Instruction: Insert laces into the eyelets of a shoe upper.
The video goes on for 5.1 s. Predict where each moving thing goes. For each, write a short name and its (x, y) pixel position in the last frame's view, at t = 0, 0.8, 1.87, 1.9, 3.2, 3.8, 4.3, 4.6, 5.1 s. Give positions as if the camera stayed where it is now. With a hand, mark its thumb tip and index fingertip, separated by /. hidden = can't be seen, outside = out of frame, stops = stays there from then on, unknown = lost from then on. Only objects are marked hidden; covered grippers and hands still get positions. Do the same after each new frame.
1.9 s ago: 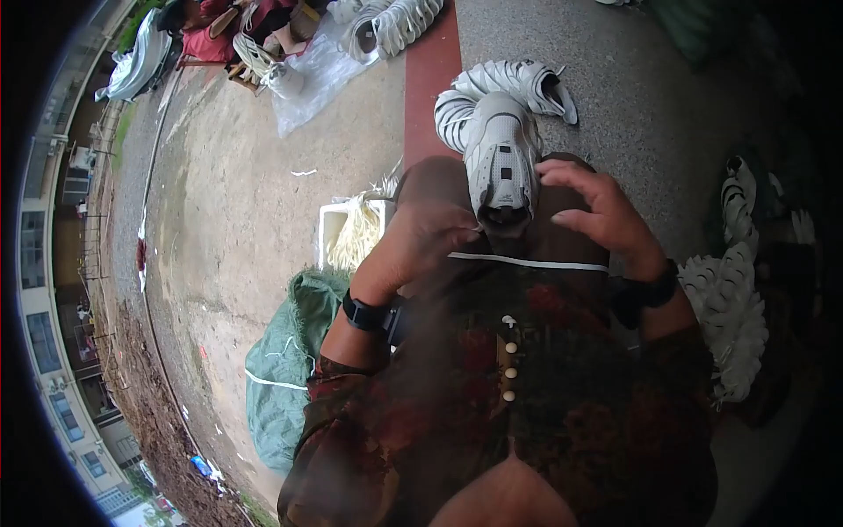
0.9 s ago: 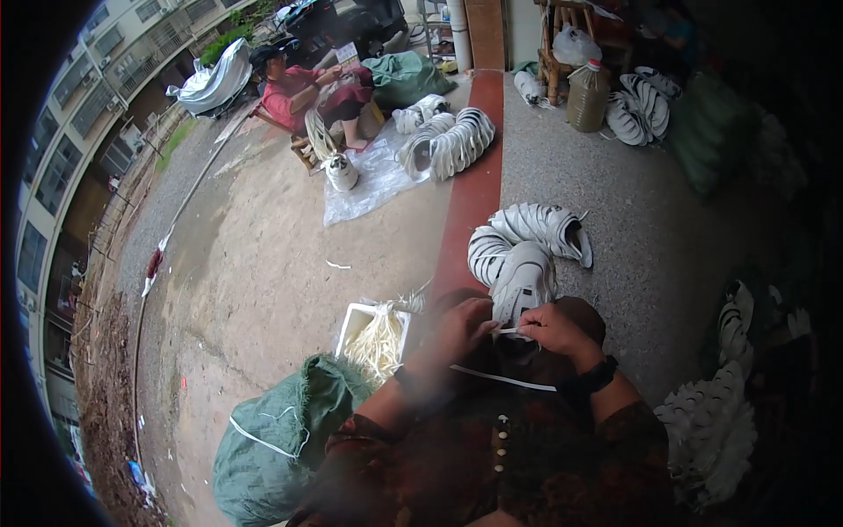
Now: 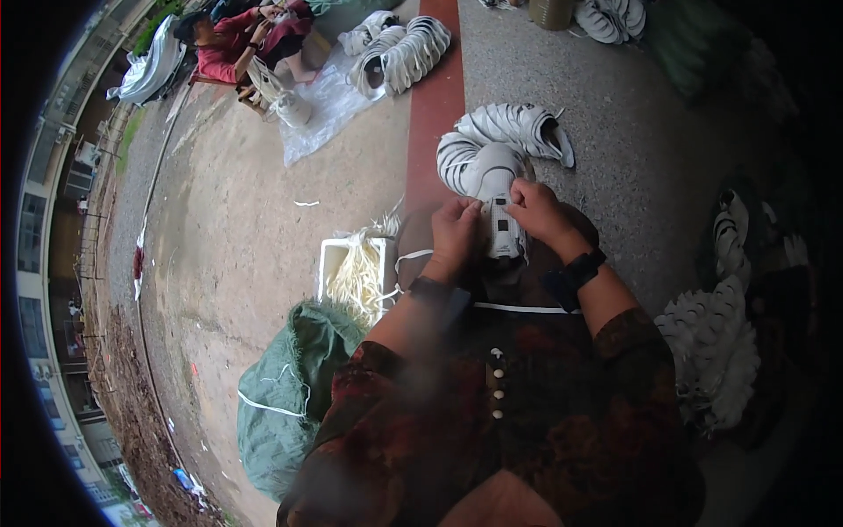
white shoe upper: (499, 200) (499, 203) (500, 206) (499, 206) (500, 214) stops
flat white shoelace: (485, 204) (493, 204) (497, 205) (496, 205) (493, 201) (498, 203) (501, 205) (503, 193) (497, 201)
left hand: (477, 204)/(478, 207) (477, 208)/(475, 210) (488, 207)/(485, 203) (487, 209)/(483, 205) (425, 220)/(424, 216) (356, 246)/(357, 246) (298, 280)/(298, 279) (265, 297)/(266, 297) (278, 307)/(277, 315)
right hand: (507, 208)/(519, 202) (505, 204)/(506, 205) (506, 209)/(512, 196) (506, 209)/(512, 196) (529, 200)/(527, 196) (625, 193)/(623, 194) (765, 256)/(768, 253) (702, 241)/(700, 246) (531, 216)/(536, 218)

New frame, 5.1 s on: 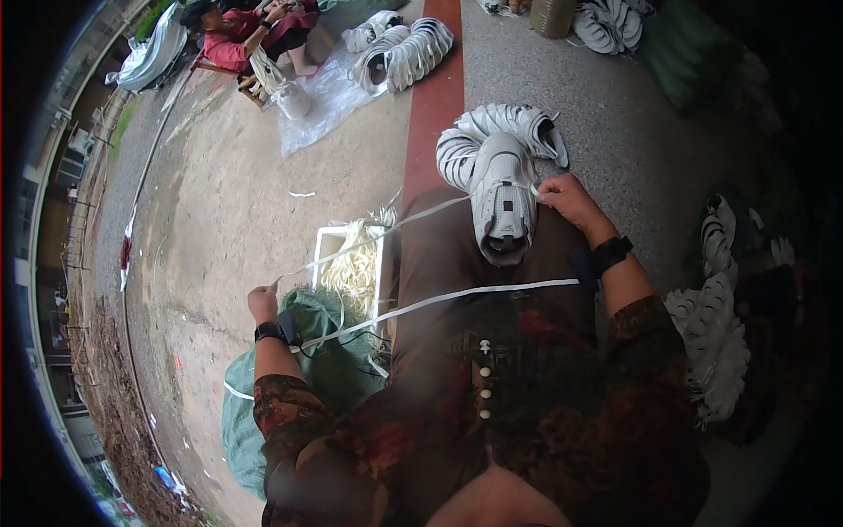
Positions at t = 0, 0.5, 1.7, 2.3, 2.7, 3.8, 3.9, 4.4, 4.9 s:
white shoe upper: (503, 198) (503, 198) (512, 167) (513, 165) (511, 180) stops
flat white shoelace: (504, 184) (510, 182) (452, 189) (457, 186) (498, 189) (512, 185) (513, 185) (508, 184) (501, 186)
left hand: (278, 282)/(276, 290) (474, 215)/(473, 221) (516, 194)/(511, 197) (519, 204)/(512, 198) (507, 214)/(505, 218) (494, 177)/(490, 177) (497, 181)/(496, 177) (502, 186)/(493, 187) (493, 191)/(491, 189)
right hand: (537, 197)/(541, 200) (529, 178)/(532, 182) (524, 191)/(524, 188) (526, 193)/(524, 188) (524, 192)/(524, 190) (515, 197)/(513, 173) (518, 198)/(516, 177) (513, 191)/(512, 187) (504, 195)/(507, 193)

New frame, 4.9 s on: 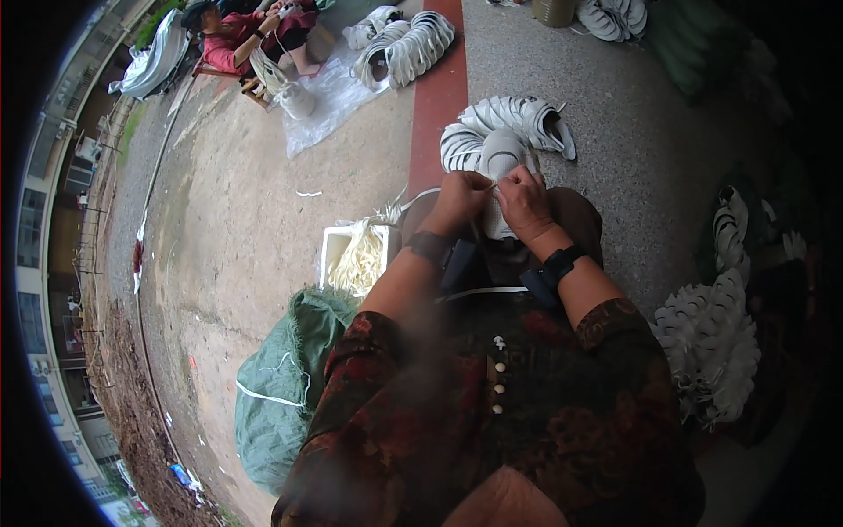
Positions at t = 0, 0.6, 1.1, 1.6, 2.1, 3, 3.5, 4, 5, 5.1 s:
flat white shoelace: (495, 186) (513, 181) (519, 189) (513, 182) (503, 185) (495, 186) (530, 215) (507, 252) (506, 218) (506, 217)
left hand: (487, 191)/(485, 189) (493, 195)/(490, 195) (517, 217)/(513, 208) (497, 209)/(498, 207) (503, 192)/(501, 181) (507, 222)/(506, 214) (493, 198)/(490, 187) (491, 180)/(490, 176) (492, 189)/(492, 192) (493, 188)/(492, 194)
right hand: (498, 195)/(502, 192) (595, 164)/(587, 169) (579, 178)/(575, 181) (525, 189)/(520, 185) (512, 190)/(508, 189) (516, 172)/(514, 173) unknown

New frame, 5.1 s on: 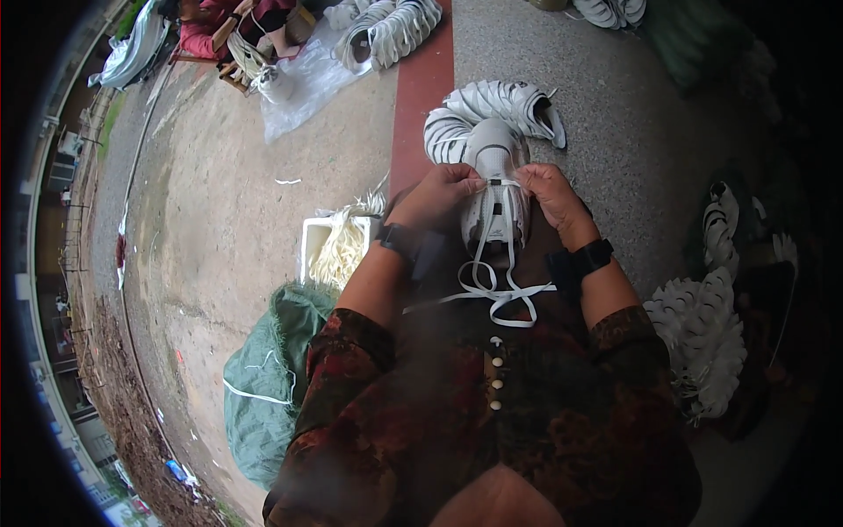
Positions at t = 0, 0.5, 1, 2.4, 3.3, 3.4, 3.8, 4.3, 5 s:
flat white shoelace: (495, 216) (494, 213) (494, 213) (493, 215) (492, 224) (486, 230) (492, 211) (494, 292) (510, 236)
left hand: (482, 185)/(480, 190) (471, 181)/(467, 183) (473, 183)/(477, 176) (463, 181)/(467, 173) (440, 166)/(443, 174) (436, 168)/(438, 175) (455, 185)/(455, 188) (497, 219)/(502, 211) (496, 222)/(503, 215)
right hand: (514, 176)/(515, 185) (512, 183)/(519, 192) (507, 186)/(518, 194) (509, 186)/(516, 194) (517, 208)/(513, 201) (503, 228)/(496, 223) (489, 250)/(487, 248) (492, 271)/(492, 269) (518, 259)/(525, 258)

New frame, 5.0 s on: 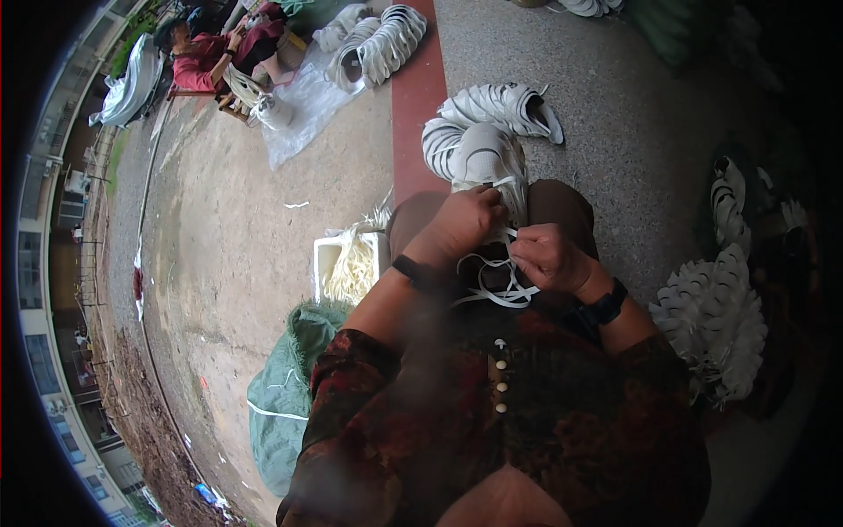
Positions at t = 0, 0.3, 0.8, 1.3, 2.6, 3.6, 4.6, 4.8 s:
white shoe upper: (489, 174) (492, 175) (489, 177) (490, 179) (493, 189) stops
flat white shoelace: (508, 237) (510, 238) (509, 235) (516, 227) (491, 190) (489, 190) (492, 187) (489, 194)
left hand: (494, 225)/(501, 218) (497, 228)/(503, 220) (498, 224)/(501, 218) (495, 210)/(496, 202) (469, 197)/(461, 183) (382, 235)/(383, 234) (355, 268)/(355, 275) (449, 246)/(445, 251)
right hand: (518, 259)/(524, 257) (520, 260)/(526, 259) (523, 257)/(527, 254) (531, 235)/(534, 228) (518, 198)/(514, 191) (584, 205)/(586, 204) (646, 261)/(648, 266) (547, 237)/(557, 238)

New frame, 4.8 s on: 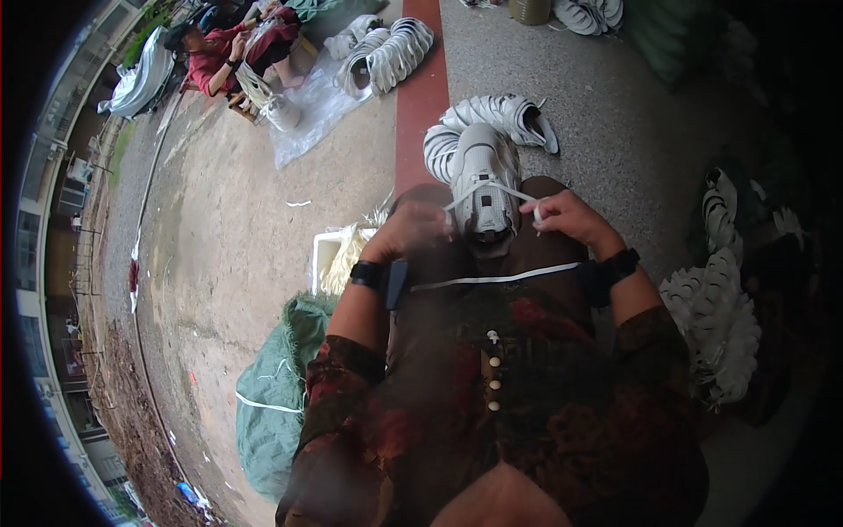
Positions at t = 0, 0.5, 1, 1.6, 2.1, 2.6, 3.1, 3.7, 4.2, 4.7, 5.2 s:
white shoe upper: (486, 188) (488, 186) (486, 182) (488, 178) (484, 179) (486, 167) (487, 172) (489, 188) (489, 178) (484, 177) (493, 188)
flat white shoelace: (486, 183) (486, 179) (483, 180) (486, 171) (483, 173) (461, 177) (504, 195) (498, 182) (511, 199) (511, 204) (493, 186)
left hand: (447, 230)/(443, 235) (465, 190)/(459, 198) (464, 184)/(461, 193) (470, 176)/(465, 182) (473, 192)/(467, 190) (466, 191)/(464, 192) (488, 187)/(485, 188) (388, 205)/(386, 209) (480, 191)/(481, 189) (482, 197)/(478, 194) (332, 289)/(330, 292)
right hand: (539, 225)/(548, 228) (507, 183)/(513, 186) (501, 192)/(506, 189) (508, 178)/(505, 170) (506, 182)/(507, 179) (474, 188)/(476, 190) (532, 207)/(533, 208) (618, 202)/(618, 200) (631, 244)/(633, 249) (625, 237)/(626, 244) (650, 272)/(650, 272)

